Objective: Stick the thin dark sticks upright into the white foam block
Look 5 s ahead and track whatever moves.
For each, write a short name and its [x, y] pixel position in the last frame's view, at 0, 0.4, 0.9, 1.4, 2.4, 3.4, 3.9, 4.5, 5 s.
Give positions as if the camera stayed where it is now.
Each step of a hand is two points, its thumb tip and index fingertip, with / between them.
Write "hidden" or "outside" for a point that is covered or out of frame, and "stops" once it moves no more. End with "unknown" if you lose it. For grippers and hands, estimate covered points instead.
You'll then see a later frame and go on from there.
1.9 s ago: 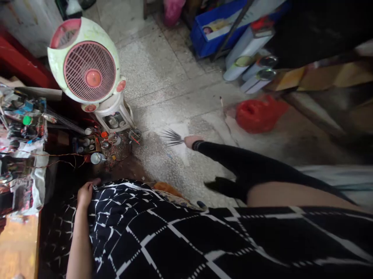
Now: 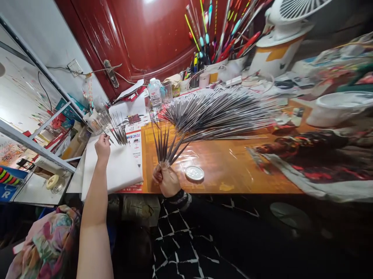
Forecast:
thin dark stick: hidden hidden hidden [152, 156] [112, 135] hidden hidden hidden hidden
left hand: [108, 136]/[109, 138] [110, 135]/[111, 136] [112, 138]/[114, 139] [151, 159]/[152, 157] [113, 137]/[113, 138] [137, 151]/[138, 150] [122, 138]/[121, 139] [117, 134]/[117, 135] [122, 140]/[121, 143]

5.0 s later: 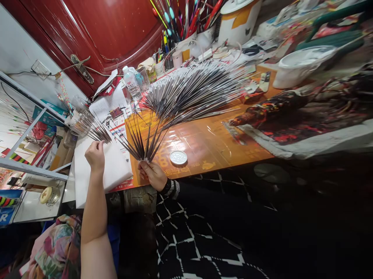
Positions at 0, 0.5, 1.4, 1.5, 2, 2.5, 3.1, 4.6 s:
thin dark stick: hidden hidden hidden hidden hidden [125, 154] [95, 144] hidden
left hand: [104, 142]/[105, 145] [116, 147]/[116, 146] [90, 138]/[92, 140] [91, 137]/[93, 140] [97, 139]/[99, 142] [127, 158]/[127, 158] [95, 141]/[96, 143] [88, 143]/[89, 145]

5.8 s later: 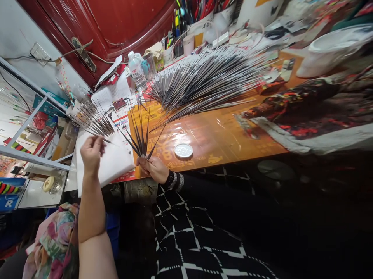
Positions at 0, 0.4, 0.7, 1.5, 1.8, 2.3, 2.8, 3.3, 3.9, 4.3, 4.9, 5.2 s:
thin dark stick: [101, 138] [94, 135] [96, 137] [97, 138] [96, 136] hidden hidden hidden hidden hidden hidden hidden
thin dark stick: hidden hidden hidden hidden hidden [126, 149] [96, 134] [97, 132] [97, 133] [100, 136] hidden hidden
left hand: [103, 137]/[104, 139] [95, 133]/[97, 133] [95, 134]/[97, 135] [96, 135]/[99, 137] [96, 136]/[98, 139] [128, 150]/[128, 149] [97, 131]/[97, 134] [98, 131]/[99, 132] [98, 132]/[99, 134] [100, 135]/[102, 137] [129, 147]/[131, 146] [123, 140]/[123, 142]

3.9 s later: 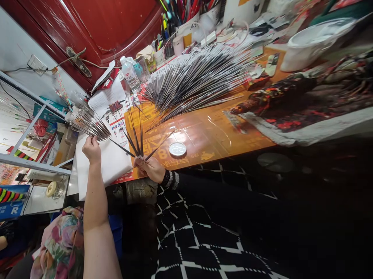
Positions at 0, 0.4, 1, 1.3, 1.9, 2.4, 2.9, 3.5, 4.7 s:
thin dark stick: hidden hidden [123, 148] [120, 146] [103, 131] [105, 130] [108, 129] [106, 131] hidden
left hand: [95, 137]/[96, 138] [97, 139]/[99, 141] [123, 150]/[126, 148] [116, 144]/[117, 145] [103, 131]/[103, 132] [104, 129]/[105, 130] [108, 130]/[109, 130] [106, 131]/[107, 132] [100, 132]/[100, 133]

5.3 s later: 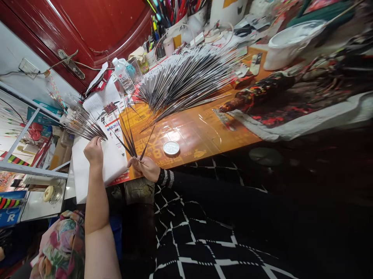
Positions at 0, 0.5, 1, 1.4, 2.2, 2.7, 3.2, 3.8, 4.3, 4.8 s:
bunch of thin dark sticks: [131, 143] [130, 147] [130, 147] [130, 148] [129, 150] [129, 150] [129, 151] stops
thin dark stick: hidden [117, 154] [94, 139] [97, 141] hidden hidden hidden hidden hidden hidden
thin dark stick: hidden hidden hidden hidden [101, 146] [94, 142] [96, 144] hidden hidden hidden
thin dark stick: hidden hidden hidden hidden hidden hidden hidden [112, 156] [87, 144] [90, 145]
left hand: [100, 138]/[101, 139] [115, 152]/[117, 152] [94, 136]/[97, 139] [98, 138]/[100, 142] [99, 144]/[101, 145] [93, 141]/[96, 142] [96, 143]/[98, 146] [110, 155]/[112, 155] [88, 141]/[90, 142] [90, 142]/[92, 143]
right hand: [132, 159]/[129, 168] [130, 162]/[129, 171] [130, 163]/[130, 171] [130, 163]/[129, 171] [129, 164]/[128, 174] [129, 165]/[129, 174] [128, 167]/[129, 175] stops

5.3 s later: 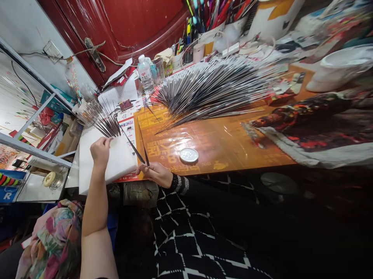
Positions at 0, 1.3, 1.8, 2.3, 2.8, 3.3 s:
bunch of thin dark sticks: [141, 150] [139, 154] [139, 155] [139, 157] [138, 157] hidden
left hand: [112, 138]/[113, 142] [118, 144]/[120, 145] [98, 133]/[99, 135] [99, 133]/[100, 136] [104, 137]/[105, 141] [116, 145]/[118, 145]
right hand: [141, 165]/[137, 175] [139, 167]/[137, 177] [138, 167]/[137, 177] [138, 167]/[137, 177] [137, 167]/[136, 177] [134, 170]/[135, 173]

